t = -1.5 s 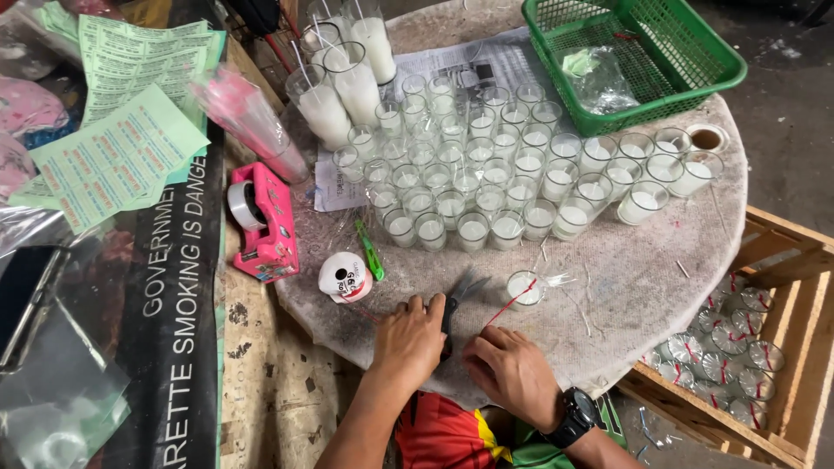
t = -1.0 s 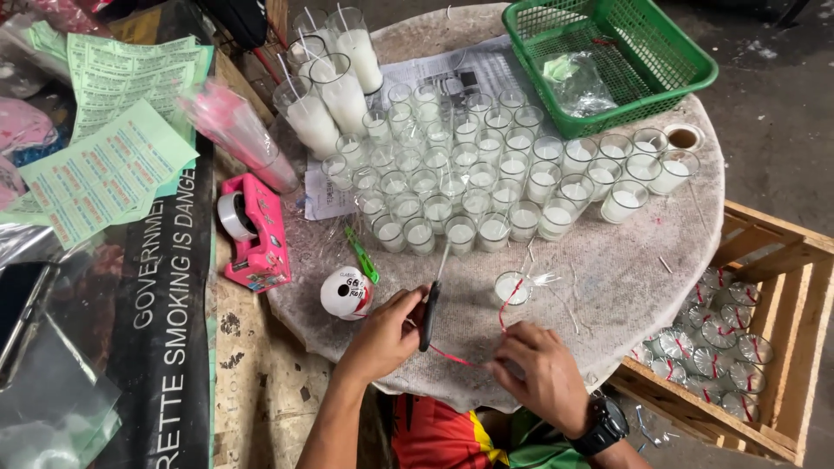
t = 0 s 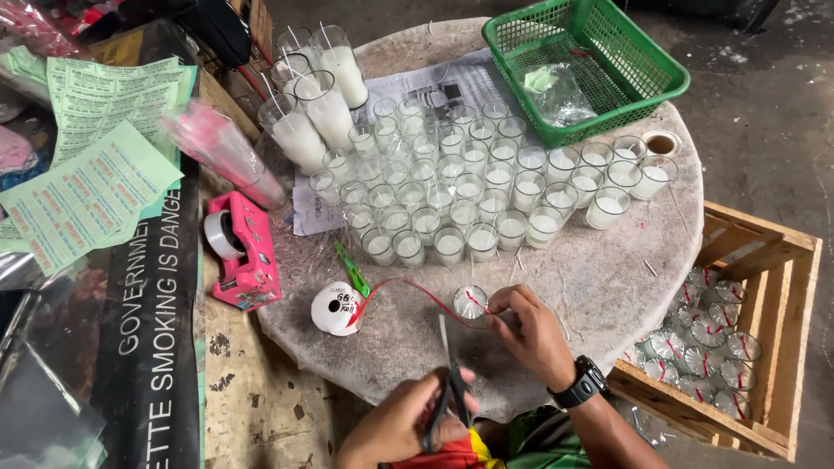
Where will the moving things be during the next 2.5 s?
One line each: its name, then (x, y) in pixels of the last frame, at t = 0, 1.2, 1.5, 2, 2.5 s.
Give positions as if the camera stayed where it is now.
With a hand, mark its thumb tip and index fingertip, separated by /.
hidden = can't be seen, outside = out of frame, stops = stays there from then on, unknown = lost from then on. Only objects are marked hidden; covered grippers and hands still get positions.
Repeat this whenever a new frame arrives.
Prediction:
black-handled scissors: (451, 374) (445, 344) (393, 335) (435, 312) (414, 307)
left hand: (470, 429)/(477, 383) (462, 382)/(448, 322) (360, 367)/(378, 318) (388, 328)/(413, 306) (397, 340)/(396, 304)
right hand: (491, 317)/(493, 313) (488, 316)/(484, 279) (476, 312)/(472, 281) (466, 294)/(466, 296) (494, 291)/(491, 265)

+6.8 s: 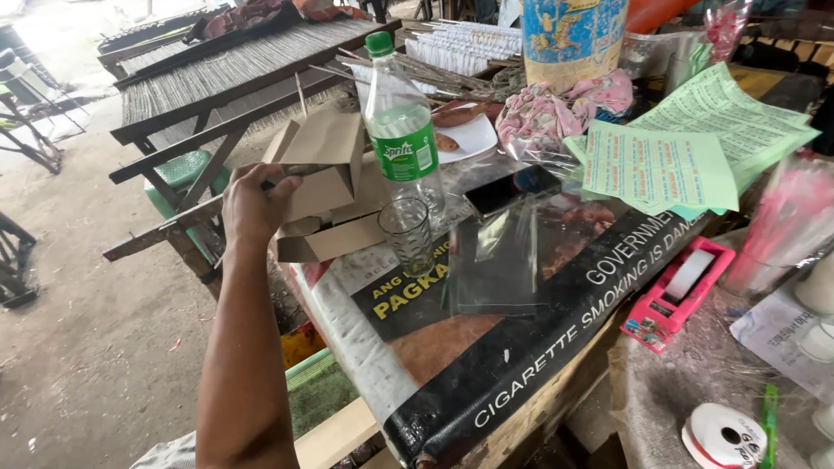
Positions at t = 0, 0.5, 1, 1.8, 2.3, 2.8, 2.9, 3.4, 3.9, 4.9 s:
cardboard box with dividers: (317, 163) (434, 292) outside outside outside outside outside outside outside outside
left hand: (296, 184)/(279, 172) (316, 297)/(318, 267) outside outside outside outside outside outside outside outside

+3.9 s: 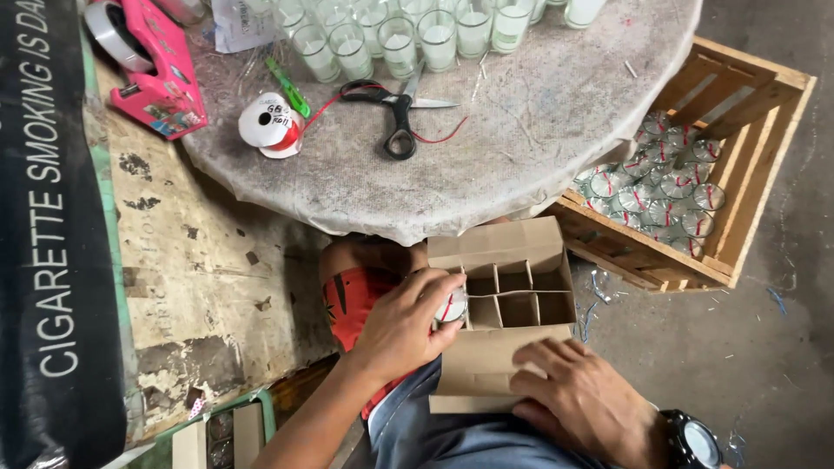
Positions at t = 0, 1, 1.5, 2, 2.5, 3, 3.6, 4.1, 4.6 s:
small glass candle with red ribbon: (448, 305) (450, 309) (451, 311) (451, 314) (452, 318) (462, 318) (459, 309) (449, 296) (454, 290)
cardboard box with dividers: (502, 306) (502, 302) (500, 298) (501, 299) (506, 311) (507, 312) (513, 316) (513, 311) (519, 306)
left hand: (459, 324)/(461, 277) (449, 317)/(443, 288) (437, 309)/(441, 291) (441, 313)/(441, 301) (455, 332)/(450, 305) (462, 319)/(455, 311) (455, 301)/(451, 307) (441, 286)/(439, 288) (440, 281)/(438, 283)
right hand: (515, 406)/(516, 390) (521, 395)/(523, 347) (546, 338)/(542, 310) (543, 346)/(540, 326) (531, 284)/(523, 256) (515, 279)/(504, 240) (517, 283)/(506, 251) (517, 278)/(508, 245) (528, 246)/(524, 232)

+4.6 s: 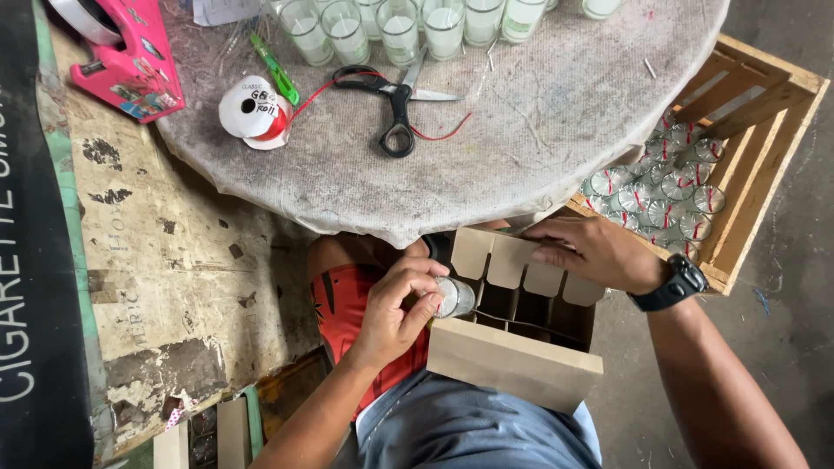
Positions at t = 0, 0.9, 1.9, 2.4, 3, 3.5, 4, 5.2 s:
small glass candle with red ribbon: (452, 298) (459, 318) (460, 309) (456, 309) (462, 305) (458, 272) (482, 257) hidden
cardboard box with dividers: (519, 317) (521, 321) (516, 319) (513, 316) (518, 314) (519, 305) (525, 304) (573, 325)
left hand: (439, 292)/(436, 294) (457, 314)/(452, 316) (452, 305)/(455, 307) (448, 314)/(449, 296) (454, 305)/(445, 305) (443, 262)/(436, 267) (473, 250)/(467, 254) (497, 366)/(493, 344)
right hand: (532, 255)/(528, 238) (539, 249)/(534, 236) (523, 260)/(521, 239) (526, 248)/(524, 237) (531, 235)/(527, 234) (545, 217)/(539, 227) (557, 210)/(545, 220) (622, 310)/(591, 261)

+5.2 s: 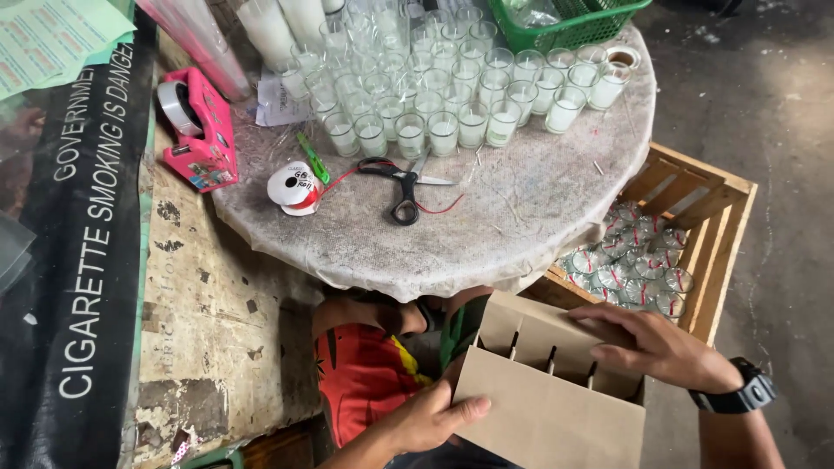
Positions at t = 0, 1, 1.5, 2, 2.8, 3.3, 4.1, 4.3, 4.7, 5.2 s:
cardboard box with dividers: (556, 375) (570, 187) (573, 185) (574, 189) (568, 192) stops
small glass candle in clear wrap: hidden hidden hidden hidden hidden hidden (386, 239) (359, 238) (381, 227) (384, 223)
left hand: (488, 400)/(486, 389) (544, 240)/(497, 174) (537, 227)/(522, 170) (526, 246)/(546, 238) (499, 287)/(505, 265) (421, 286)/(414, 258) (389, 275)/(365, 235) (378, 249)/(341, 230) (365, 249)/(359, 224) (311, 134)/(304, 134)
right hand: (592, 353)/(566, 315) (597, 130)/(585, 111) (619, 140)/(636, 98) (607, 159)/(595, 103) (597, 127)/(599, 87) (525, 76)/(526, 79) (406, 195)/(399, 195) (371, 210)/(370, 214) (372, 241)/(386, 198) (376, 239)/(390, 197)

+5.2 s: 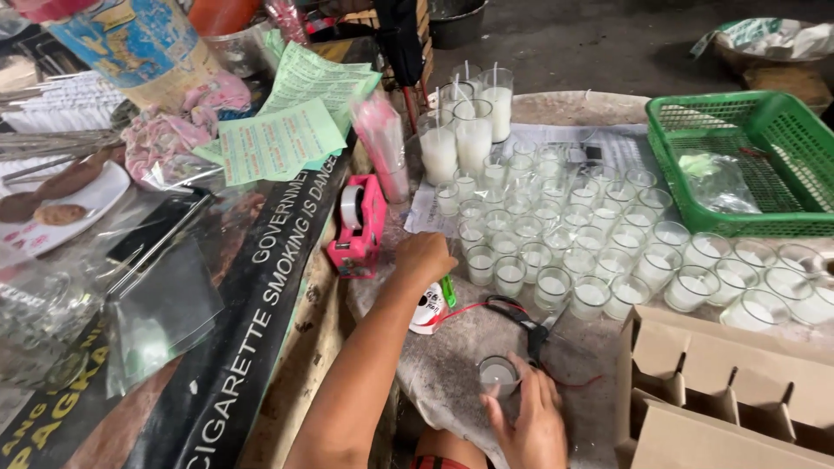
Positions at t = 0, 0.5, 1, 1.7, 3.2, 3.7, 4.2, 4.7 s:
thin clear plastic strip: hidden hidden hidden hidden (437, 390) (409, 401) (416, 402) (450, 414)
left hand: (449, 259)/(442, 257) (437, 193)/(432, 200) (455, 393)/(450, 402) outside (460, 370)/(477, 367) (481, 395)/(482, 363) (487, 393)/(484, 365) (491, 380)/(485, 379)
right hand: (486, 396)/(512, 356) (486, 398)/(514, 360) (520, 437)/(545, 392) outside (481, 408)/(515, 354) (486, 402)/(489, 360) (498, 385)/(494, 384) (515, 385)/(507, 374)

